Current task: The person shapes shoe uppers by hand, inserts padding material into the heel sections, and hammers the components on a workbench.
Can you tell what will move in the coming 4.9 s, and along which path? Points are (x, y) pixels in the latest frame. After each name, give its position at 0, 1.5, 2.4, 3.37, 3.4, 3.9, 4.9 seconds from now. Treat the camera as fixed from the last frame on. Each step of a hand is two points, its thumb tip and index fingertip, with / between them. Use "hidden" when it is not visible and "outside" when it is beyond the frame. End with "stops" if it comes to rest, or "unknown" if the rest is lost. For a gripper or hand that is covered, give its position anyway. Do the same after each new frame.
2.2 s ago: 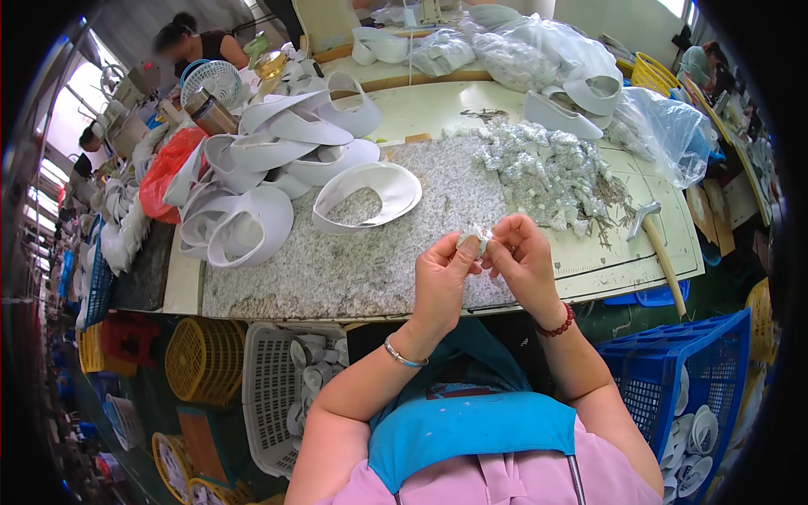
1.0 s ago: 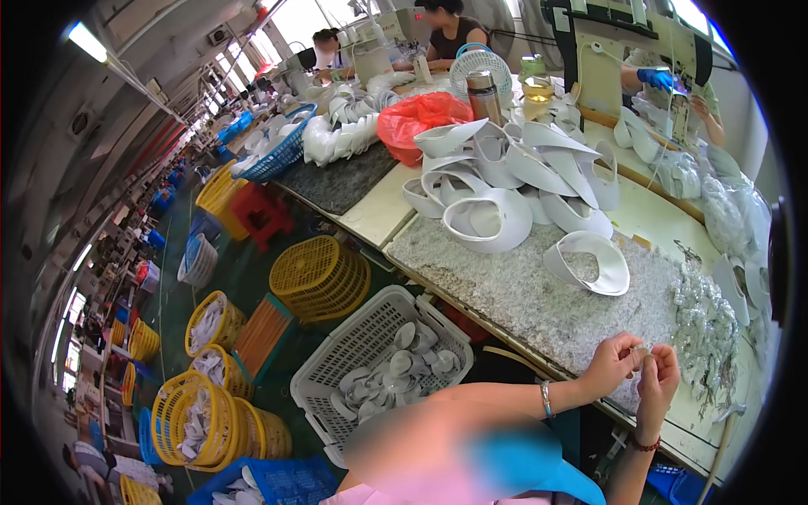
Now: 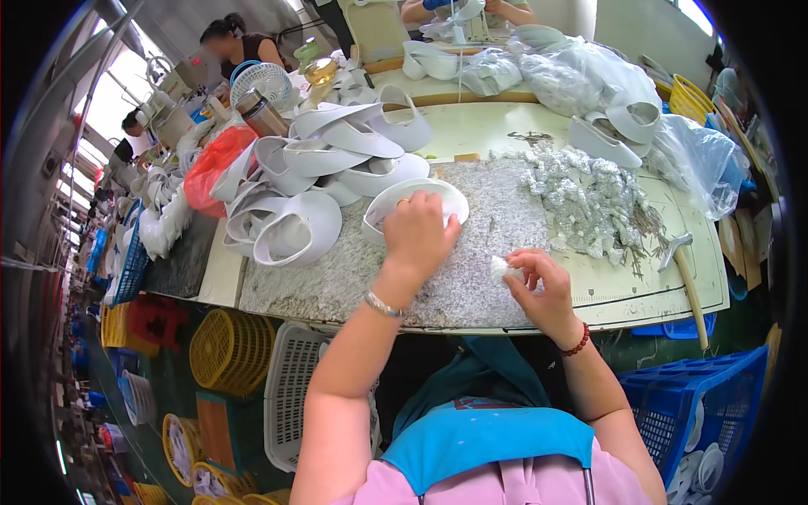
white shoe upper: (417, 206) (404, 213) (407, 237) (489, 266) (488, 267) (484, 275) (491, 278)
small silver-white bow: (505, 269) (497, 278) (497, 296) (500, 298) (500, 298) (503, 303) (506, 292)
left hand: (456, 214)/(439, 200) (429, 207)/(425, 186) (396, 234)/(405, 221) (472, 289)/(482, 261) (472, 293)/(489, 268) (478, 299)/(489, 287) (486, 294)/(491, 279)
right hand: (510, 278)/(517, 263) (500, 288)/(505, 276) (499, 301)/(506, 284) (503, 308)/(509, 275) (503, 309)/(510, 275) (501, 308)/(504, 276) (492, 304)/(502, 283)

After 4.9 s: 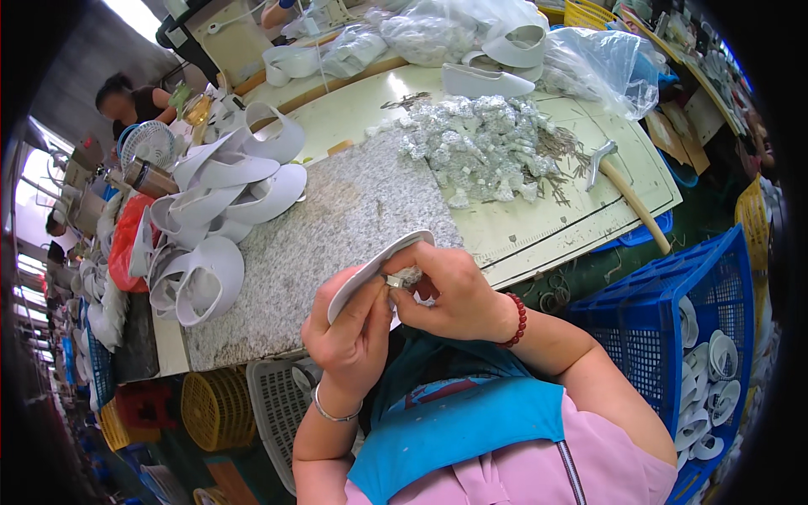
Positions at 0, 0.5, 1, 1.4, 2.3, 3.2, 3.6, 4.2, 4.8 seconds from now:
white shoe upper: (379, 271) (376, 267) (386, 264) (401, 252) (401, 250) (414, 265) (414, 264) (418, 264) (421, 259)
small silver-white bow: (403, 279) (391, 274) (391, 275) hidden hidden (416, 281) (415, 278) (418, 279) (423, 279)
left hand: (383, 288)/(379, 273) (369, 283)/(356, 266) (372, 292)/(370, 277) (399, 296)/(387, 266) (391, 284)/(384, 250) (403, 286)/(398, 260) (400, 281)/(398, 258) (403, 279)/(400, 255) (407, 279)/(404, 250)
right hand: (394, 296)/(396, 272) (391, 278)/(390, 265) (390, 276)/(395, 263) (393, 273)/(409, 271) (419, 271)/(398, 246) (427, 280)/(414, 273) (426, 279)/(416, 272) stops

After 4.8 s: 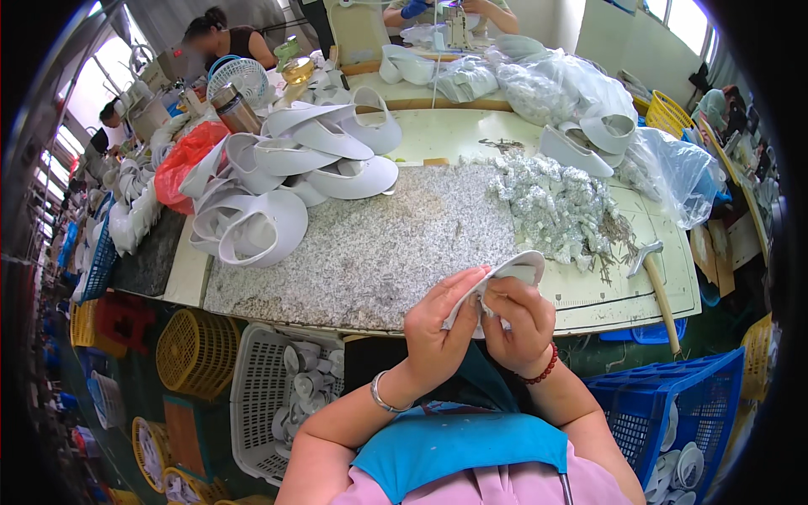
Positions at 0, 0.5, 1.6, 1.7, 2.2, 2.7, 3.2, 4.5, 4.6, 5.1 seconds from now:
white shoe upper: (492, 284) (495, 285) (508, 274) (506, 279) (503, 289) (497, 285) (500, 288) (459, 273) stops
small silver-white bow: (487, 302) (489, 297) hidden hidden (502, 283) hidden hidden hidden hidden hidden
left hand: (474, 298)/(482, 271) (474, 295)/(481, 272) (494, 299)/(499, 267) (495, 298)/(499, 268) (491, 296)/(491, 275) (491, 295)/(490, 269) (493, 293)/(494, 274) (444, 334)/(453, 303) stops
right hand: (491, 302)/(491, 293) (498, 302)/(497, 293) (508, 290)/(517, 273) (510, 289)/(518, 270) (506, 291)/(517, 277) (501, 293)/(512, 279) (495, 296)/(518, 285) (472, 308)/(471, 299) (475, 307)/(473, 298) (477, 304)/(479, 301)

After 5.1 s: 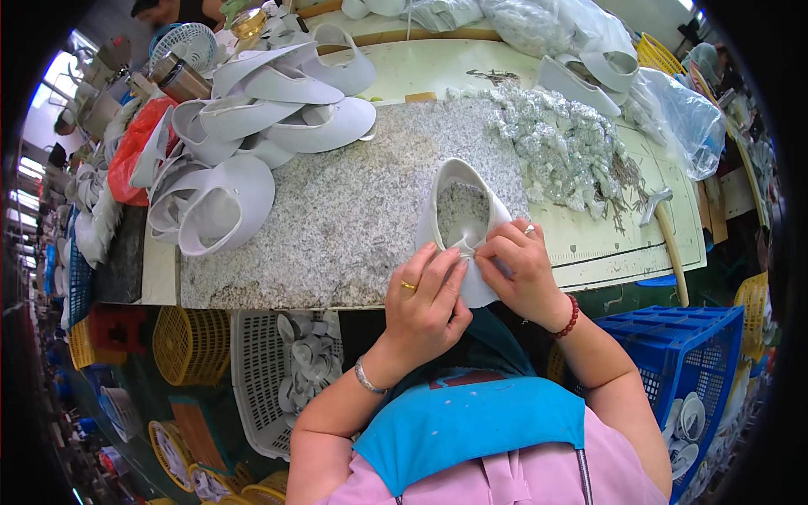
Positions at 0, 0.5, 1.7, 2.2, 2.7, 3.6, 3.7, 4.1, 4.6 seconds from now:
wooden-handled hammer: (667, 235) (667, 235) (667, 235) (667, 235) (667, 235) (667, 236) (666, 236) (671, 199) (550, 256)
right hand: (484, 260)/(487, 257) (484, 261)/(484, 255) (478, 285)/(476, 253) (483, 273)/(478, 248) (473, 255)/(478, 251) (647, 220)/(656, 200) (652, 222)/(660, 203) (661, 197)/(665, 181) (503, 272)/(503, 245)

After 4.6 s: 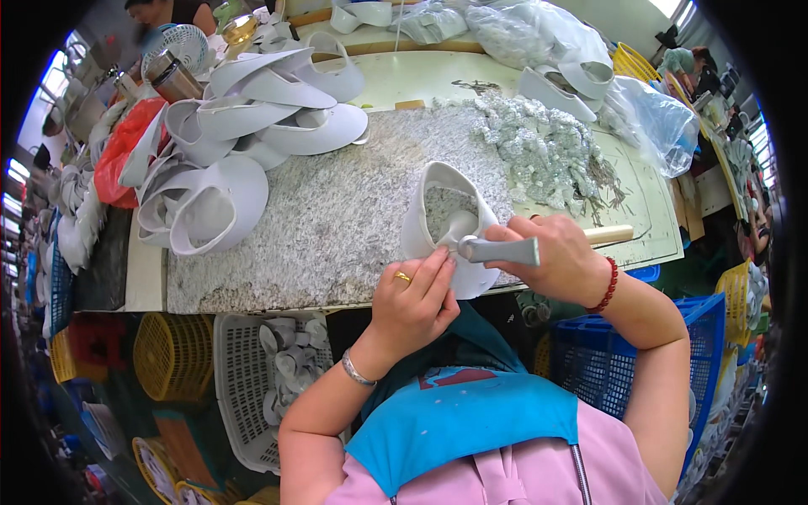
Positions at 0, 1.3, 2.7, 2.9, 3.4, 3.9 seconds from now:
white shoe upper: (449, 225) (451, 220) (174, 135) stops
wooden-handled hammer: (537, 246) (529, 246) (643, 222) stops
white shoe upper: (554, 96) (554, 96) (543, 102) (536, 79) (359, 158) (354, 167)
left hand: (443, 292)/(449, 262) (448, 285)/(447, 251) (519, 94)/(523, 85) (509, 79)/(510, 71) (360, 214)/(364, 182) (508, 198)/(495, 191)
right hand: (492, 266)/(491, 240) (493, 258)/(495, 242) (620, 203)/(625, 188) (611, 203)/(613, 186) (586, 182)/(585, 176) (580, 181)/(583, 185)

